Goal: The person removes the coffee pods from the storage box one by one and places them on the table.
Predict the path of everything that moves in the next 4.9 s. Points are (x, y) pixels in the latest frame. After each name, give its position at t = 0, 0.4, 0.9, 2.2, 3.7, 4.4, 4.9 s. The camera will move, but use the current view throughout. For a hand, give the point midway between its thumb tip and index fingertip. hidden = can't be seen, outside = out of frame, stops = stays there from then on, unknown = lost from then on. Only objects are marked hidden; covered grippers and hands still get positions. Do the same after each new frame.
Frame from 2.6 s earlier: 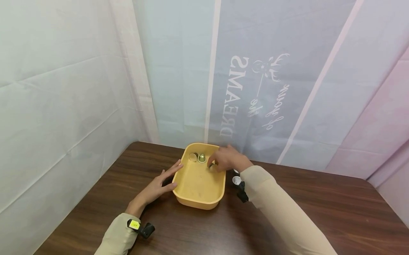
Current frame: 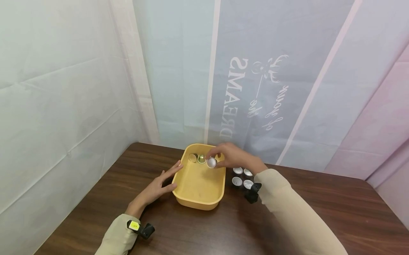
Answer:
silver-lidded coffee pod: (212, 162) (223, 160) (242, 159) (266, 182) (262, 188) stops
right hand: (212, 165) (225, 162) (243, 162) (269, 184) (264, 191) stops

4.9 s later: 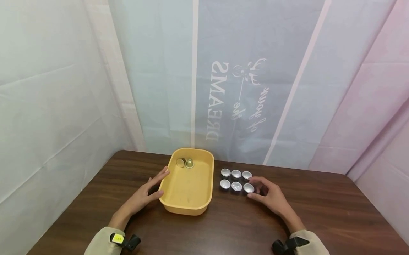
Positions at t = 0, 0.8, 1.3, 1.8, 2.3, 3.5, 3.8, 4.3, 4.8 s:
shiny green coffee pod with silver lid: (189, 163) (189, 163) (189, 163) (189, 163) (189, 163) (189, 163) (189, 164) (191, 170) (191, 173)
right hand: (253, 190) (248, 182) (228, 169) (208, 165) (198, 169) (189, 172) (190, 170) (192, 172) (194, 177)

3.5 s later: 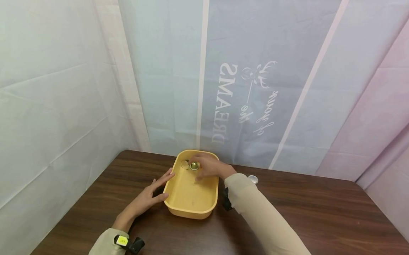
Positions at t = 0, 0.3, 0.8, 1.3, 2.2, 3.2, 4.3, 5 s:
shiny green coffee pod with silver lid: (194, 166) (194, 167) (196, 173) (196, 176) (197, 169) (201, 171) (209, 170) (225, 174)
right hand: (194, 174) (195, 172) (197, 175) (198, 179) (196, 173) (201, 174) (211, 173) (230, 178)

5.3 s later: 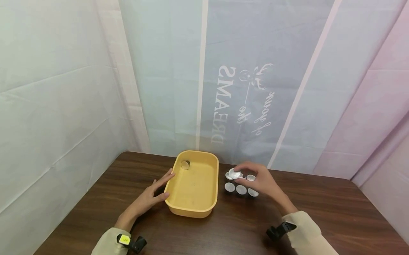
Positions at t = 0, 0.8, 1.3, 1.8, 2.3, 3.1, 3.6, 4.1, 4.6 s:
shiny green coffee pod with silver lid: (235, 174) (260, 177) (268, 179) (265, 180) stops
right hand: (239, 178) (265, 182) (273, 183) (270, 185) (268, 185) (267, 184) (267, 183) (269, 178) (252, 169)

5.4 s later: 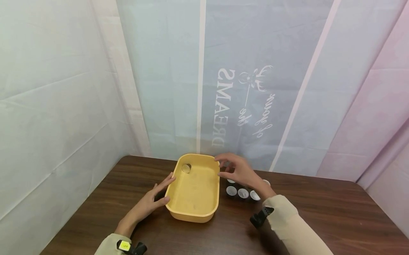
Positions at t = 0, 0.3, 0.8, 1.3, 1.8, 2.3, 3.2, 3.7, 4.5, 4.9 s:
silver-lidded coffee pod: (186, 169) (186, 169) (186, 169) (186, 169) (186, 169) (186, 169) (185, 168) (186, 169) (189, 174) (191, 177)
right hand: (219, 169) (210, 169) (201, 171) (197, 171) (196, 173) (195, 174) (192, 169) (192, 168) (192, 176) (194, 179)

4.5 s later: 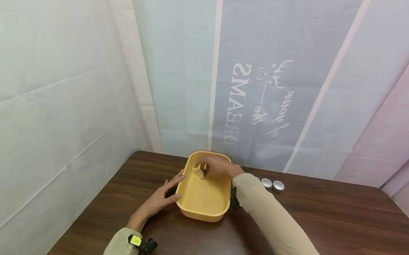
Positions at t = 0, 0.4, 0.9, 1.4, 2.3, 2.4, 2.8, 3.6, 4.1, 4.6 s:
silver-lidded coffee pod: (200, 173) (201, 175) (202, 174) (204, 170) (212, 168) (214, 168) (222, 166) (245, 160) (259, 163) (272, 171)
right hand: (203, 174) (204, 178) (206, 174) (204, 174) (213, 172) (216, 172) (224, 169) (248, 163) (262, 166) (275, 174)

